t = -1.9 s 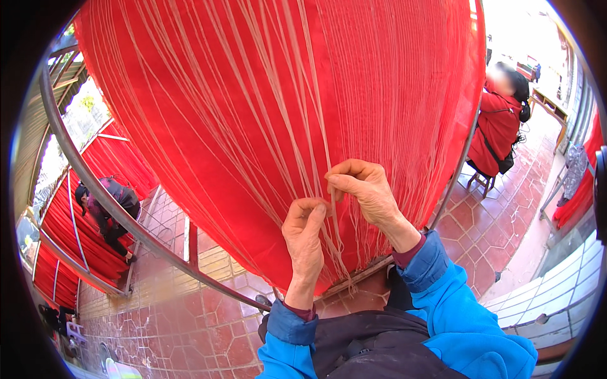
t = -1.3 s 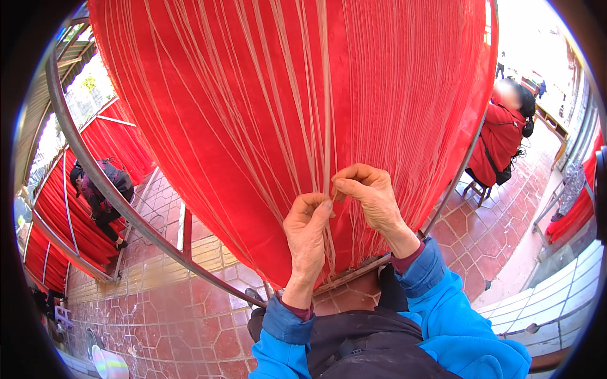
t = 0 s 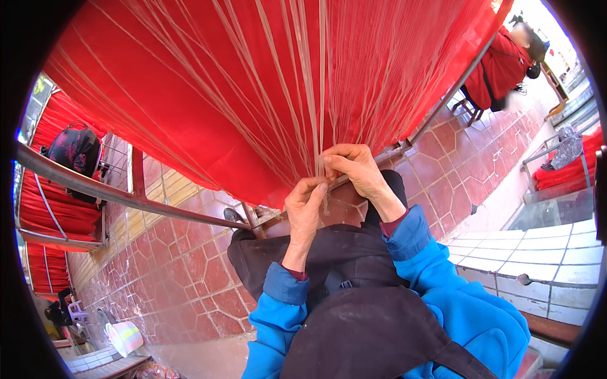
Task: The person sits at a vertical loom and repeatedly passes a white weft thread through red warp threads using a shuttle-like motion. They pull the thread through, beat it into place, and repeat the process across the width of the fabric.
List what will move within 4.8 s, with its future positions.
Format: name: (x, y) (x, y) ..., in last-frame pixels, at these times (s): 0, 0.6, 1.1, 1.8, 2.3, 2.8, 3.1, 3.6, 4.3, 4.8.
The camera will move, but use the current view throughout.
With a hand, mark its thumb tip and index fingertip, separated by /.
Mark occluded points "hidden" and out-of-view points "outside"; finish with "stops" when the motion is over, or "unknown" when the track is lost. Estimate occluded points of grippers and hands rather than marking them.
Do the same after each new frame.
white thread bundle: (321, 123) (306, 142) (299, 122) (288, 89) (287, 82) (284, 79) (303, 67) (303, 67) hidden hidden
white thread strand: hidden hidden hidden hidden hidden (337, 128) (348, 135) (343, 141) (380, 109) (380, 69)
left hand: (322, 185)/(324, 182) (321, 214)/(321, 211) (302, 218)/(295, 208) (305, 142)/(307, 137) (300, 143)/(303, 139) (299, 143)/(295, 134) (316, 158)/(308, 148) (345, 192)/(350, 193) (360, 216)/(359, 200) (373, 198)/(386, 182)
right hand: (326, 157)/(319, 160) (315, 198)/(309, 197) (303, 186)/(301, 182) (336, 143)/(333, 132) (326, 123)/(330, 122) (336, 149)/(337, 149) (348, 171)/(349, 170) (347, 200)/(345, 195) (397, 179)/(380, 180) (377, 222)/(360, 220)

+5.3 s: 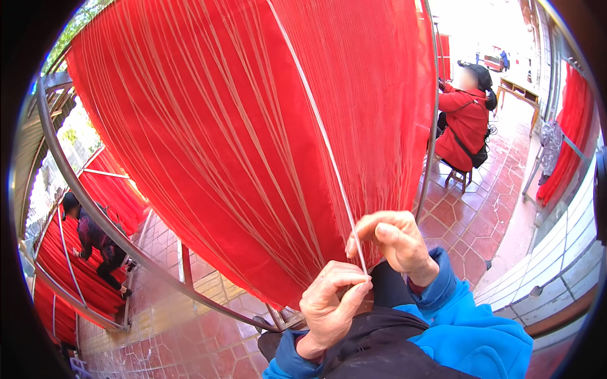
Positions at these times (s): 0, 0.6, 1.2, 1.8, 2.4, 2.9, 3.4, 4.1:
white thread strand: (337, 175) (336, 153) (308, 157) (330, 140) (350, 156) (369, 233) (365, 197) (344, 285)
left hand: (367, 283)/(364, 277) (347, 263)/(344, 248) (318, 190)/(319, 187) (300, 194)/(304, 190) (304, 241)/(311, 239) (232, 233)/(241, 229) (138, 240)/(146, 228) (290, 286)/(291, 277)
right hand: (377, 230)/(353, 239) (363, 224)/(345, 228) (327, 202)/(318, 199) (345, 172)/(336, 172) (385, 213)/(380, 217) (506, 167)/(501, 171) (506, 105)/(502, 103) (403, 234)/(400, 235)

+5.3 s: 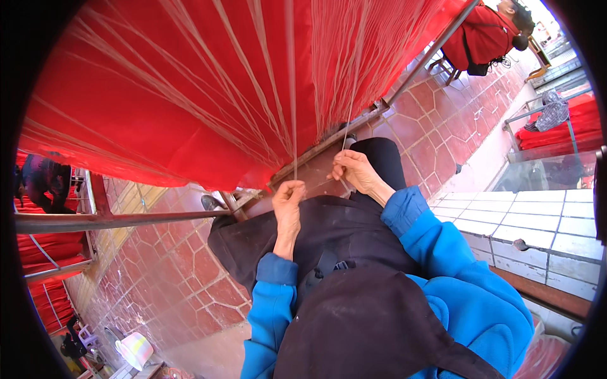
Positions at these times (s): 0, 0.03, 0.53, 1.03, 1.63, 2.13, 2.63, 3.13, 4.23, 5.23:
white thread strand: (295, 152) (296, 155) (283, 162) (243, 156) (274, 155) hidden hidden hidden hidden hidden
white thread strand: hidden hidden hidden hidden hidden hidden hidden hidden (329, 106) (350, 117)
left hand: (300, 185)/(300, 183) (306, 187)/(305, 183) (295, 184)/(301, 187) (247, 188)/(256, 192) (274, 192)/(276, 193) (295, 176)/(282, 160) (294, 196)/(291, 187) (298, 178)/(298, 170) (326, 128)/(328, 128) (352, 180)/(353, 178)
right hand: (341, 153)/(339, 159) (335, 159)/(333, 163) (344, 156)/(338, 165) (375, 136)/(366, 142) (349, 149)/(342, 159) (325, 156)/(322, 139) (311, 100)/(317, 99) (330, 119)/(335, 121) (340, 120)/(333, 118) (365, 137)/(350, 135)

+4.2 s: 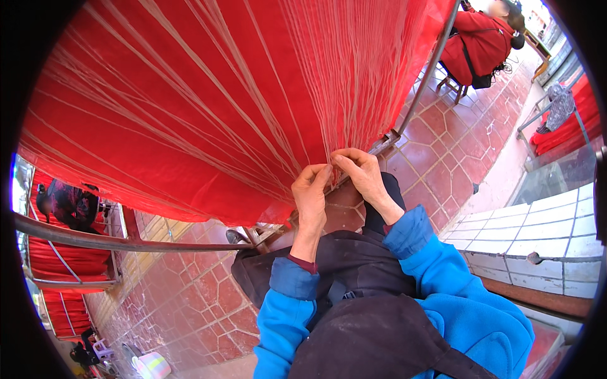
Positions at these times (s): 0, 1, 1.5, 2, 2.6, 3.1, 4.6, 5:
white thread strand: (328, 147) (341, 157) (313, 122) (213, 108) (264, 140) (279, 157) (343, 99) (355, 58)
left hand: (327, 167)/(329, 168) (352, 214)/(353, 212) (309, 197)/(339, 177) outside/(362, 337) (314, 248)/(321, 230) (315, 231)/(319, 217) (331, 200)/(339, 194) (333, 208)/(337, 208)
right hand: (338, 159)/(333, 157) (351, 175)/(339, 175) (353, 274)/(346, 272) (336, 240)/(322, 230) (335, 191)/(327, 188) (321, 128)/(317, 122) (457, 329)/(449, 331) (478, 312)/(471, 317)

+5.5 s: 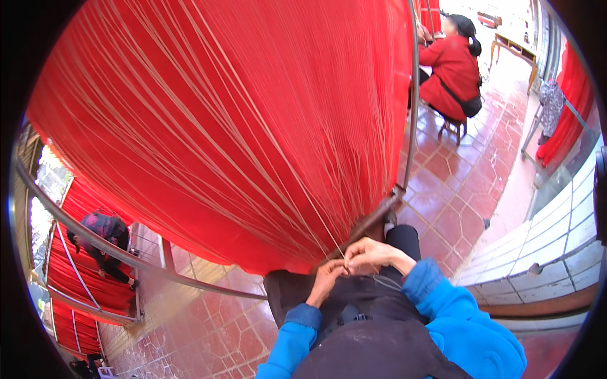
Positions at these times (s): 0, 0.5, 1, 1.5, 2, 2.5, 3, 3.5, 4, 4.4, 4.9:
white thread strand: (308, 197) (291, 225) (305, 236) hidden hidden hidden hidden hidden hidden hidden hidden
white thread strand: hidden hidden hidden hidden hidden (330, 214) (334, 220) (327, 212) (336, 195) (378, 153) (578, 277)
left hand: (343, 268)/(347, 264) (334, 267)/(335, 261) (332, 269)/(334, 266) (327, 274)/(317, 265) (328, 259)/(327, 252) (329, 230)/(327, 226) (328, 234)/(328, 233) (342, 254)/(341, 252) (344, 259)/(346, 244) (356, 260)/(356, 248) (361, 260)/(362, 249)
right hand: (349, 265)/(347, 267) (324, 270)/(319, 260) (341, 240)/(338, 238) (335, 217)/(337, 211) (329, 218)/(329, 215) (333, 225)/(331, 226) (342, 228)/(339, 228) (329, 224)/(325, 227) (380, 275)/(377, 276) (477, 327)/(465, 329) (541, 332)/(525, 349)

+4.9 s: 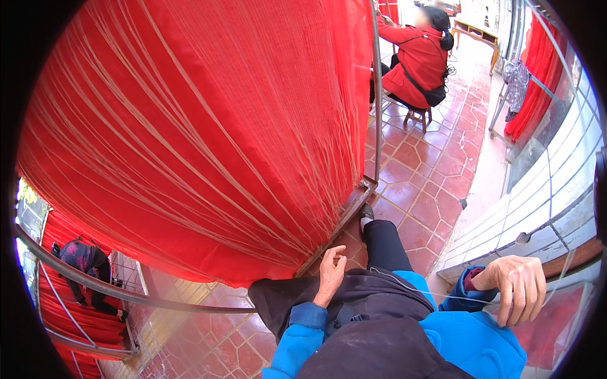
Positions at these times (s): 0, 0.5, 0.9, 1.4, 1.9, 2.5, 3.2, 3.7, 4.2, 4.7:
white thread strand: (572, 237) (306, 219) (301, 226) (311, 227) (320, 234) (368, 232) (357, 224) (358, 207) (364, 159) (344, 168)
left hand: (344, 257)/(344, 247) (315, 248)/(324, 235) (316, 253)/(314, 245) (312, 265)/(309, 258) (322, 266)/(320, 259) (338, 265)/(338, 258) (357, 289)/(356, 291) (358, 305)/(358, 304) (366, 306)/(366, 305) (369, 264)/(370, 264)
right hand: (545, 295)/(532, 315) (333, 257)/(330, 259) (322, 251)/(313, 244) (302, 218)/(306, 216) (348, 229)/(349, 232) (498, 280)/(490, 283) (548, 303)/(537, 322) (475, 245)/(466, 252) (431, 148)/(427, 154) (401, 176)/(399, 183)

